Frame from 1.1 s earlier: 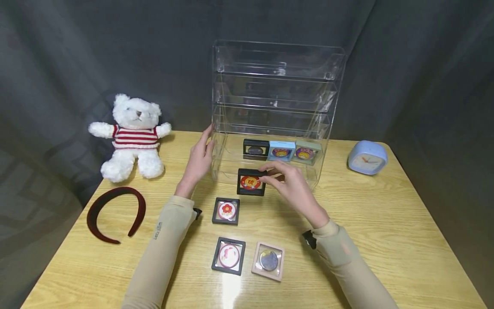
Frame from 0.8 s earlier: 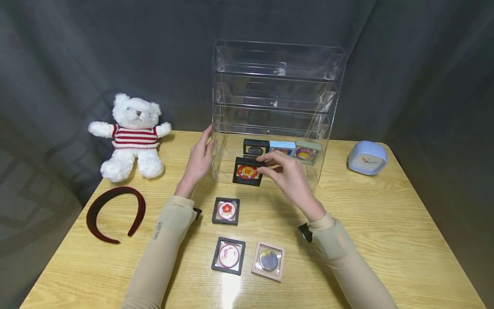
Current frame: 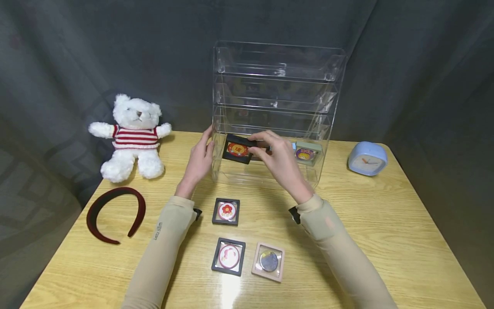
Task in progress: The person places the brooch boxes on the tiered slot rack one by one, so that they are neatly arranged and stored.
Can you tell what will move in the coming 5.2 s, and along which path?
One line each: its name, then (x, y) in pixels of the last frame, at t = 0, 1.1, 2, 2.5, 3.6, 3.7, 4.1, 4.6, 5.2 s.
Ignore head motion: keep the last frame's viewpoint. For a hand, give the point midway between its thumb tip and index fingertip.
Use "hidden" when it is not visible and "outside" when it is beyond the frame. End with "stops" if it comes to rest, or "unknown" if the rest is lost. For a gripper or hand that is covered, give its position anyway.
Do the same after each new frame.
black box with red and gold brooch: (238, 149) (231, 137) (230, 143) stops
right hand: (250, 144) (241, 132) (238, 139) (235, 142) (239, 140) (240, 140) (244, 142) (257, 153) (271, 176)

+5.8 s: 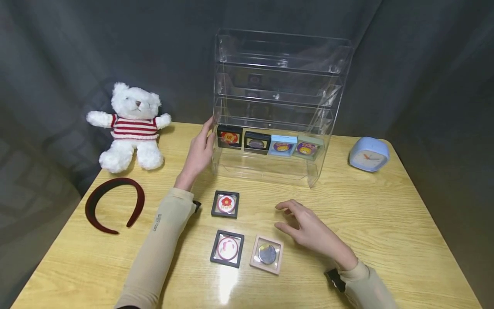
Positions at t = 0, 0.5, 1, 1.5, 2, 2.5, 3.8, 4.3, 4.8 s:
pink box with dark round brooch: (266, 255) (266, 255) (267, 255) (267, 251) (267, 247) (270, 242) (294, 193) (298, 175) (301, 167)
right hand: (278, 217) (276, 252) (275, 264) (274, 257) (275, 247) (279, 237) (309, 189) (312, 172) (315, 165)

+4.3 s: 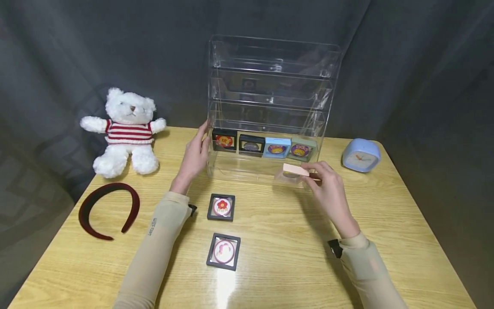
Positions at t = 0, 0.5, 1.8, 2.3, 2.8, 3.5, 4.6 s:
right hand: (306, 173) (309, 166) (306, 171) (306, 172) (305, 170) (304, 169) (251, 214)

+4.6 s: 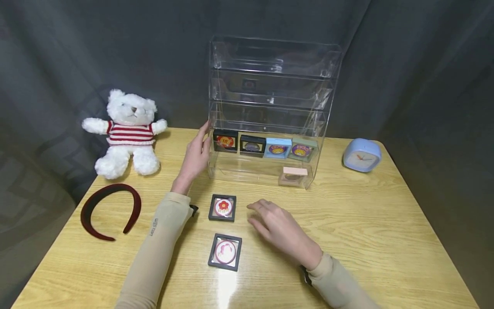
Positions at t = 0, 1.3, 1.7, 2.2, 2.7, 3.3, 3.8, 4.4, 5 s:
black box with red flower brooch: (225, 251) (225, 251) (224, 252) (228, 249) (232, 249) (241, 225) (264, 180) (269, 172) (273, 173)
right hand: (252, 214) (230, 257) (230, 258) (234, 247) (237, 239) (247, 219) (273, 178) (277, 170) (281, 170)

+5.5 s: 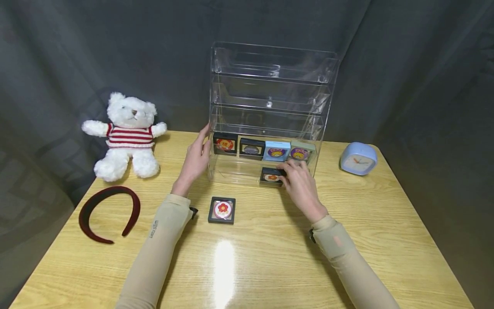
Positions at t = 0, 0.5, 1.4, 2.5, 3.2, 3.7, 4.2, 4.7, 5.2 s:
black box with red flower brooch: (222, 210) (222, 210) (222, 210) (223, 211) (224, 211) (228, 207) (232, 194) (242, 175) (246, 170)
right hand: (281, 173) (269, 175) (232, 210) (230, 215) (232, 205) (233, 200) (239, 189) (251, 173) (253, 167)

